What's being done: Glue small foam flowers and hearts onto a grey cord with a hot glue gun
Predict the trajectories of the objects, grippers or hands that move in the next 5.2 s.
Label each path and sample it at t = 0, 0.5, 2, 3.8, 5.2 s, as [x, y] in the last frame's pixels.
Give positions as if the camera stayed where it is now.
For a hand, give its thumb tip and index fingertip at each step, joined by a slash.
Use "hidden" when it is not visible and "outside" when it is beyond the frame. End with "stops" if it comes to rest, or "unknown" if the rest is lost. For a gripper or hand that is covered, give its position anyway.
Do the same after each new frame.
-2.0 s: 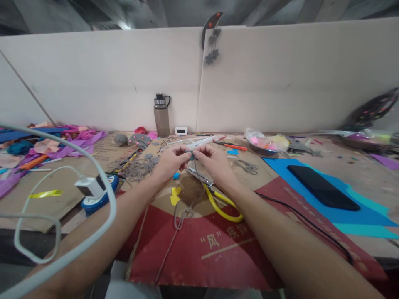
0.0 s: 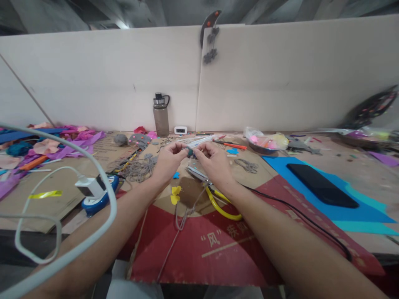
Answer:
grey cord with teal foam flower: [190, 152] [192, 151] [182, 145] [173, 145] [175, 145]
blue hot glue gun: hidden hidden [200, 156] hidden [202, 137]
left hand: [190, 150]/[187, 149] [194, 152]/[190, 150] [182, 142]/[178, 143] [175, 143]/[174, 144] [176, 143]/[175, 145]
right hand: [195, 150]/[198, 156] [196, 149]/[195, 156] [204, 144]/[200, 156] unknown

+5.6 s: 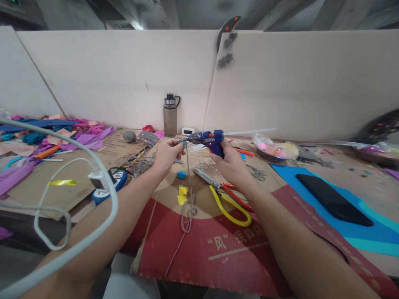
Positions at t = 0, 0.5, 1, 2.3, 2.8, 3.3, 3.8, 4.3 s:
right hand: [211, 153]/[208, 137] [211, 154]/[207, 137] [211, 154]/[206, 141] [212, 155]/[206, 145] [212, 154]/[208, 139] [211, 155]/[208, 140] [212, 155]/[204, 146] unknown

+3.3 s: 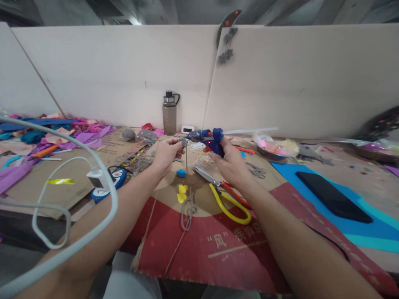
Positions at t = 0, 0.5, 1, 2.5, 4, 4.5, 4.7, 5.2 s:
grey cord with teal foam flower: [185, 143] [183, 143] [187, 144] [203, 152] [200, 146] [203, 147] stops
left hand: [188, 142]/[184, 144] [184, 143]/[184, 145] [191, 144]/[187, 145] [206, 150]/[204, 150] [202, 146]/[194, 148] [206, 148]/[197, 151] [208, 149]/[198, 153] [204, 150]/[201, 151]

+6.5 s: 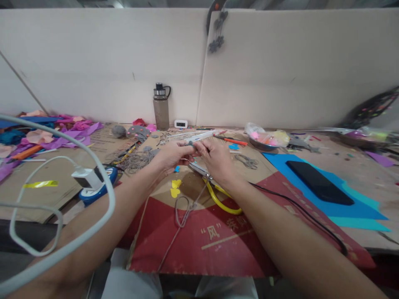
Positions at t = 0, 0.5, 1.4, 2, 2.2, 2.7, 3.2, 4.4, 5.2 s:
left hand: [198, 151]/[197, 151] [192, 149]/[191, 152] [195, 138]/[195, 143] [196, 143]/[191, 144] [197, 143]/[189, 144] [198, 146]/[189, 147] [200, 149]/[192, 148] [196, 147]/[192, 142] [196, 146]/[190, 145]
right hand: [195, 142]/[199, 155] [195, 146]/[194, 147] [199, 143]/[199, 145] [199, 144]/[197, 142] [197, 146]/[197, 141] [199, 147]/[198, 144] [200, 147]/[201, 147] [198, 146]/[198, 147] [197, 142]/[198, 150]

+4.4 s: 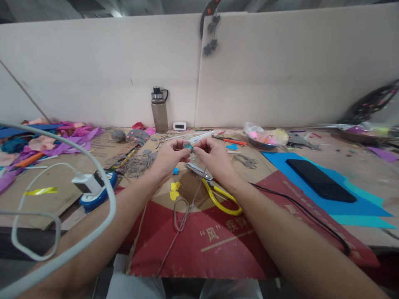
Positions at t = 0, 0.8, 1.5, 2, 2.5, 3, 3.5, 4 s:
grey cord with teal foam flower: [189, 148] [189, 147] [144, 124] [143, 122] [142, 121] [152, 126] [166, 129] [176, 136]
left hand: [194, 149]/[190, 144] [193, 148]/[187, 147] [148, 125]/[144, 124] unknown
right hand: [195, 148]/[196, 149] [195, 145]/[196, 152] [197, 145]/[195, 141] unknown

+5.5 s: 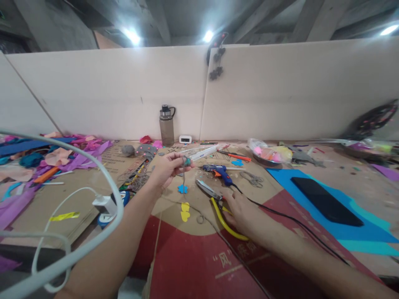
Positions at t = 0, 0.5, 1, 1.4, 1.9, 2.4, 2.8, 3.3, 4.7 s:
grey cord with teal foam flower: [186, 162] [185, 163] [183, 164] [185, 165] [185, 166] [185, 167] [185, 167] [185, 167] [184, 174]
scissors with yellow and red handles: [221, 206] [223, 185] [220, 185] [220, 185] stops
left hand: [188, 158]/[186, 159] [186, 159]/[184, 160] [186, 161]/[184, 162] [186, 162]/[184, 163] [187, 162]/[185, 163] [186, 164]/[184, 164] [186, 163]/[185, 164] [187, 163]/[185, 163] [186, 170]/[185, 171]
right hand: [227, 210]/[220, 195] [223, 193]/[214, 172] [221, 190]/[211, 173] [221, 190]/[211, 174] [222, 190]/[212, 175] [219, 190]/[209, 179] [222, 190]/[211, 176] stops

